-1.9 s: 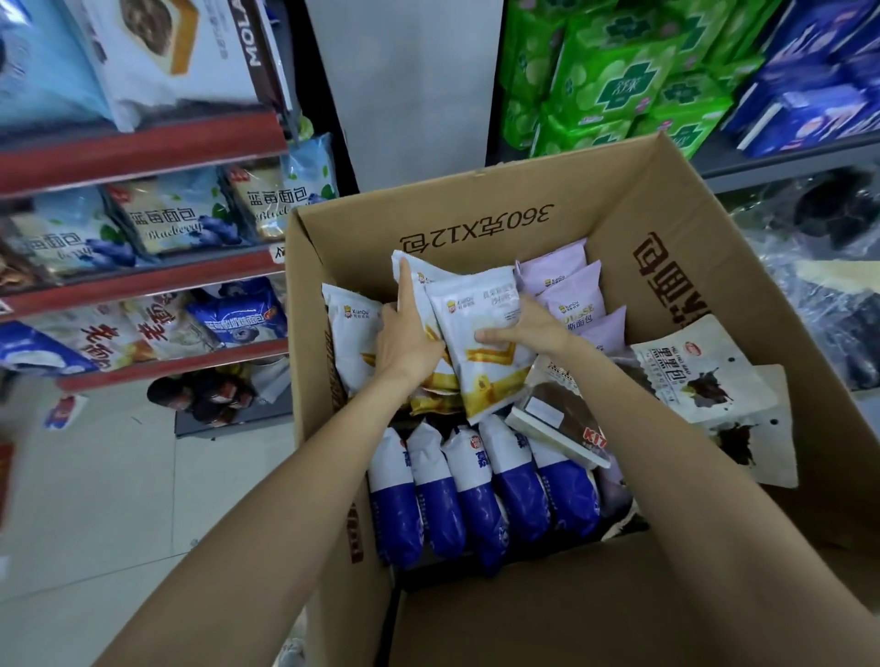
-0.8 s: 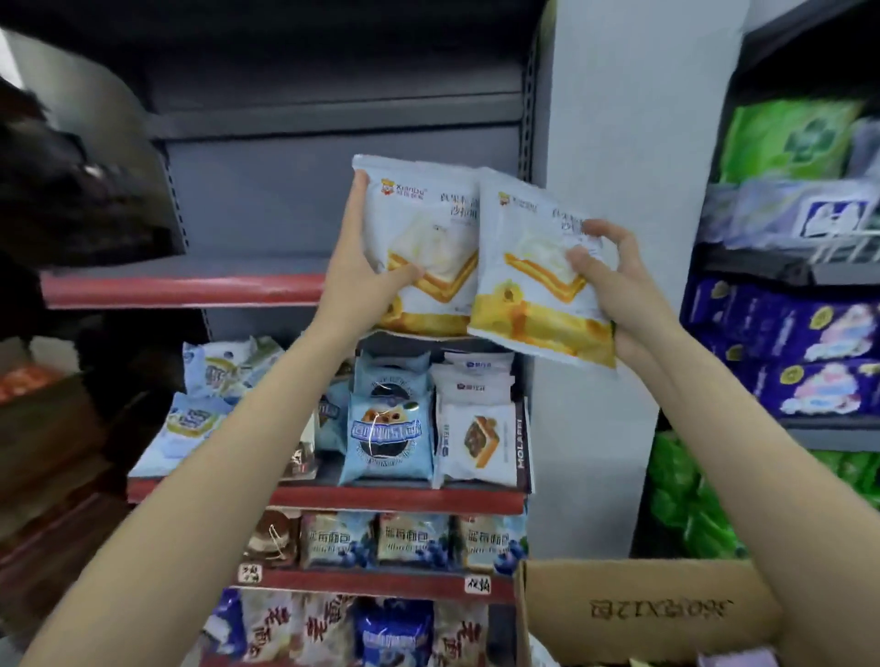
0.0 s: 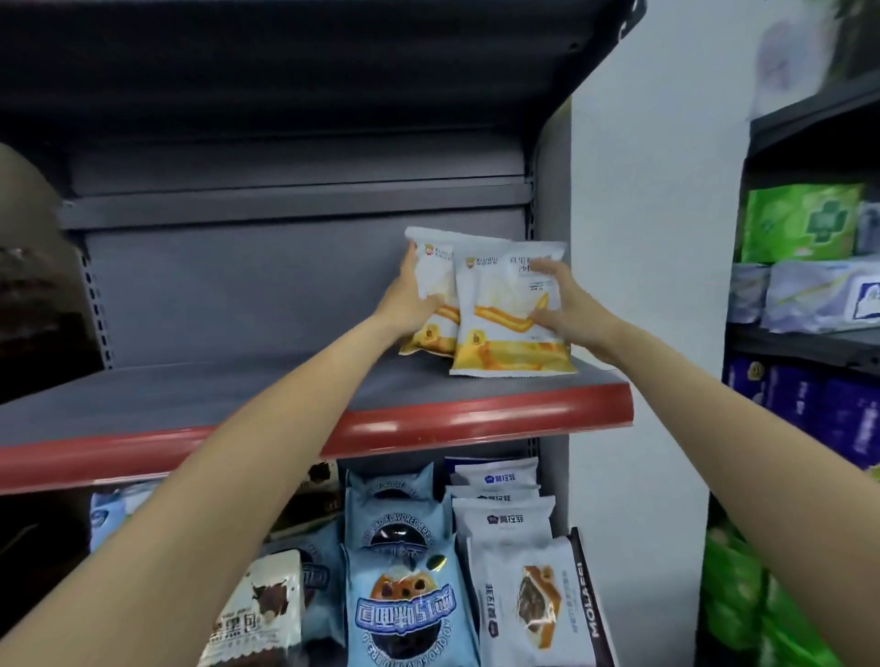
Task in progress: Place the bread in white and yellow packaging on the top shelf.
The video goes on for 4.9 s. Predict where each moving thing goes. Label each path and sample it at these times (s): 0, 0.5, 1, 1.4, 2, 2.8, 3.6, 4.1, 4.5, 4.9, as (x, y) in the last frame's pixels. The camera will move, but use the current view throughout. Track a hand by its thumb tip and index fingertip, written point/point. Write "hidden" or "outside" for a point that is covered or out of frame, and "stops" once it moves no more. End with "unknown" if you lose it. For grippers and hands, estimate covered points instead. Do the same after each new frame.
white and yellow bread pack: (437, 289) (455, 302) (446, 340) stops
white and yellow bread pack: (510, 308) (511, 331) (552, 352) stops
white and yellow bread pack: outside outside outside outside outside outside outside outside (516, 385) (396, 255)
white and yellow bread pack: outside outside outside outside outside outside outside outside (681, 436) (510, 249)
left hand: (441, 294)/(417, 241) (464, 286)/(461, 269) outside outside outside outside outside outside/(673, 658) (453, 272)/(457, 268) (351, 207)/(351, 207)
right hand: (534, 313)/(526, 265) (528, 303)/(520, 274) outside outside outside outside outside outside (755, 299)/(742, 304) (594, 172)/(598, 181)

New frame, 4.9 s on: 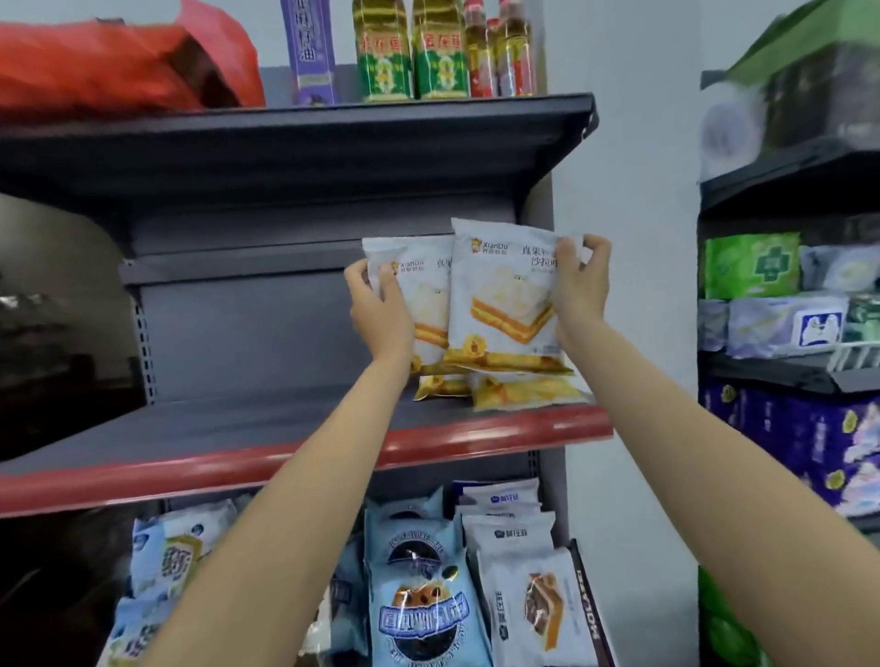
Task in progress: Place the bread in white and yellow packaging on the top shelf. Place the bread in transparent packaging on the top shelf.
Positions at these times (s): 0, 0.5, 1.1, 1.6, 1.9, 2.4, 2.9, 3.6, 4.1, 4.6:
white and yellow bread pack: (417, 303) (432, 344) (424, 361) (419, 350) stops
white and yellow bread pack: (506, 296) (499, 350) (496, 357) (502, 354) stops
left hand: (381, 267)/(380, 266) (438, 315)/(413, 305) (429, 325)/(408, 335) (489, 361)/(499, 357) (675, 663)/outside outside outside outside outside outside
right hand: (568, 237)/(572, 243) (504, 329)/(522, 294) (496, 343)/(517, 304) (562, 377)/(555, 355) outside/(738, 665) outside outside outside outside outside

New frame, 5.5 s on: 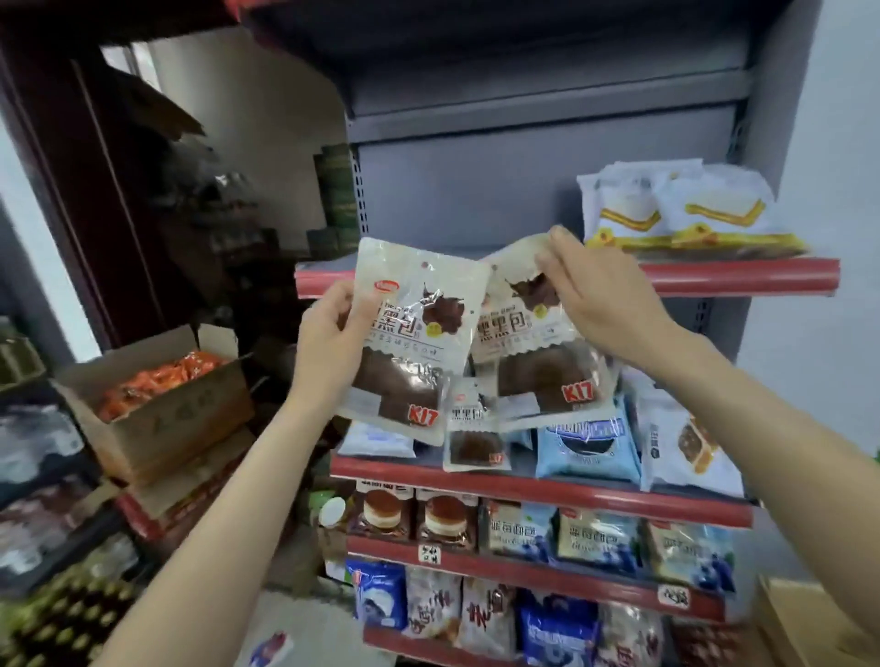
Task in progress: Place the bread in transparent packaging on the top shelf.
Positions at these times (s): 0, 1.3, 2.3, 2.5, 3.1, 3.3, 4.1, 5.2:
transparent dark bread pack: (410, 338) (384, 212) (377, 211) stops
transparent dark bread pack: (540, 334) (411, 199) (417, 205) stops
left hand: (377, 287)/(388, 288) (361, 192)/(360, 188) (492, 406)/(501, 413) (612, 610)/(628, 608) outside outside outside outside
right hand: (540, 247)/(553, 261) (398, 172)/(391, 176) (544, 434)/(546, 421) outside/(658, 633) outside outside outside outside

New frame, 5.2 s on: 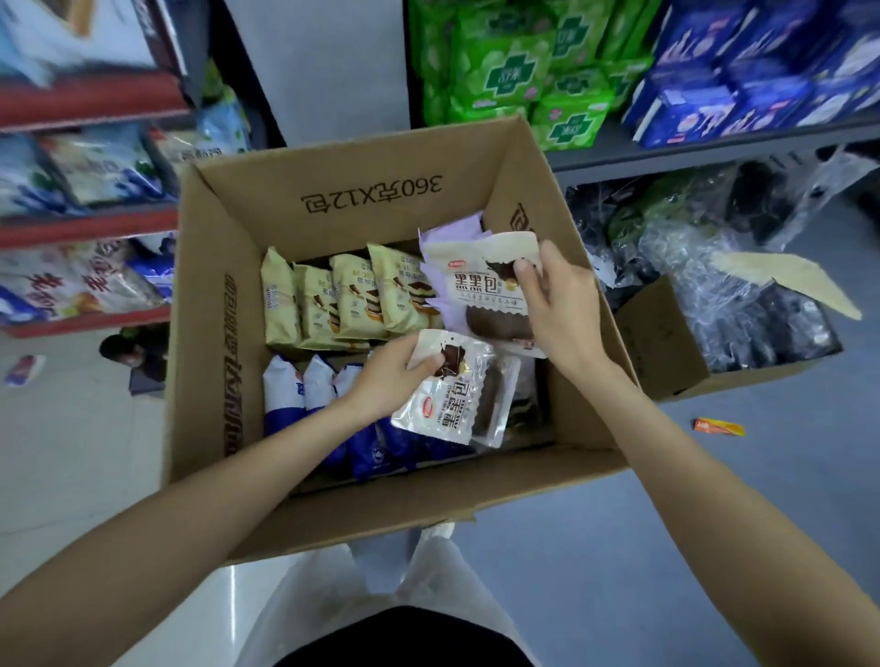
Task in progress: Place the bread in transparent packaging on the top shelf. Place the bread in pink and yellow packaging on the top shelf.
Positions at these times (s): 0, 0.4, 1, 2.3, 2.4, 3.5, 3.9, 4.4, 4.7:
transparent dark bread pack: (488, 292) (324, 217) outside hidden hidden hidden hidden hidden hidden
transparent dark bread pack: (457, 389) (204, 340) outside hidden hidden hidden hidden hidden hidden
left hand: (441, 350)/(441, 334) (217, 324)/(216, 255) unknown
right hand: (522, 259)/(537, 281) (309, 141)/(345, 181) outside unknown

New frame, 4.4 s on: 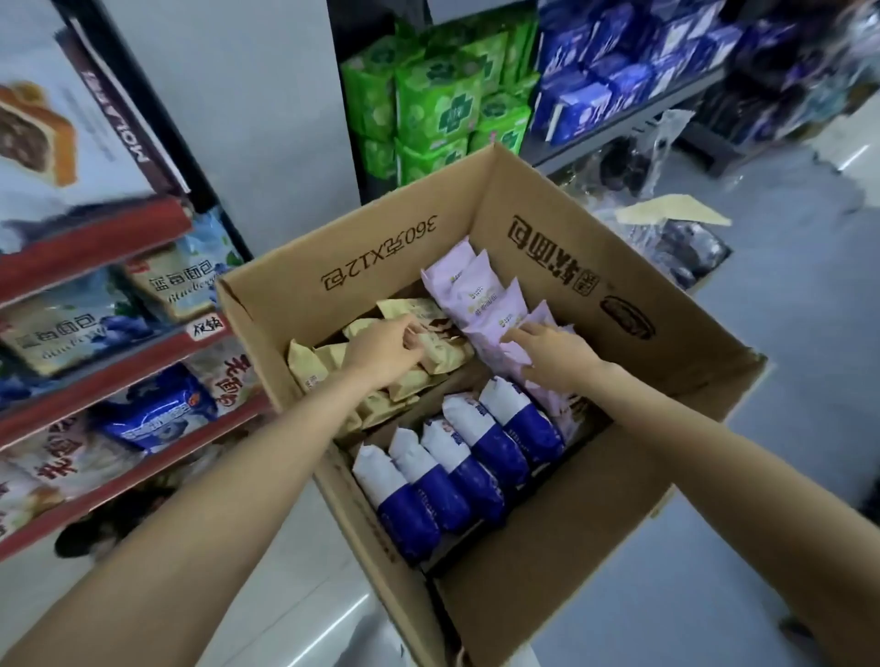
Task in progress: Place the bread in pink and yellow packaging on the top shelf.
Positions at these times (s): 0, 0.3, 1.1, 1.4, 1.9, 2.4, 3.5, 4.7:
pink mousse bread pack: (529, 337) (529, 337) (531, 334) (533, 345) (511, 282) (119, 368) hidden hidden
pink mousse bread pack: (557, 392) (557, 392) (578, 367) (585, 377) (620, 297) (388, 300) hidden hidden
left hand: (423, 345)/(424, 333) (473, 350)/(459, 320) (525, 354)/(502, 332) (518, 356)/(496, 342) (472, 285)/(462, 275) outside unknown
right hand: (517, 359)/(504, 330) (566, 369)/(514, 325) (558, 339)/(545, 333) (579, 350)/(547, 343) (595, 289)/(595, 287) (359, 165)/(359, 149) unknown

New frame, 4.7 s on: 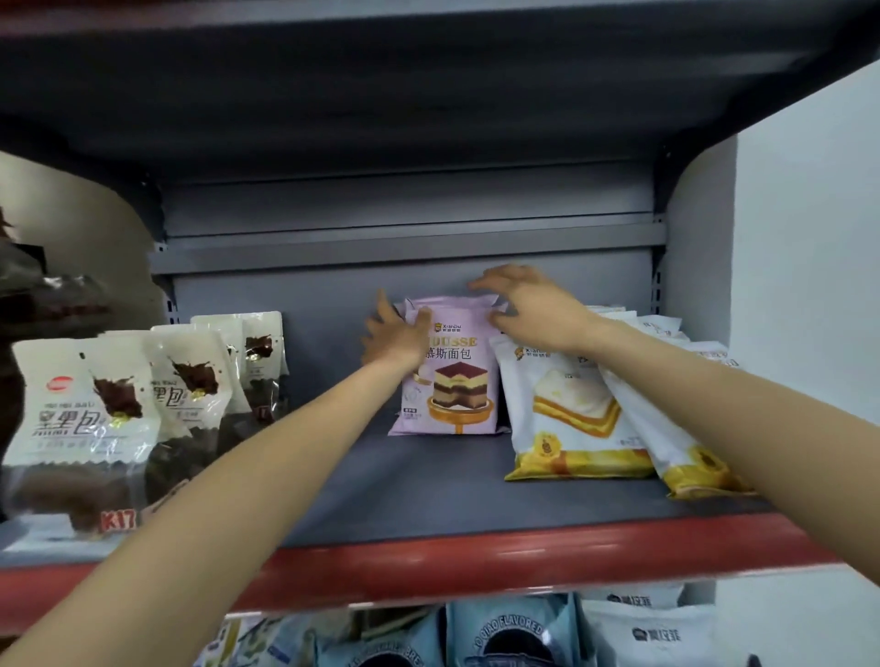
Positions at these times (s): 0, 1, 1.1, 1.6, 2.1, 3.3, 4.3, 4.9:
pink mousse bread pack: outside outside outside outside outside outside outside (425, 366)
pink mousse bread pack: outside outside outside outside outside hidden (548, 450) (498, 364)
left hand: (424, 307)/(378, 293) outside outside unknown
right hand: (494, 310)/(471, 281) outside outside unknown

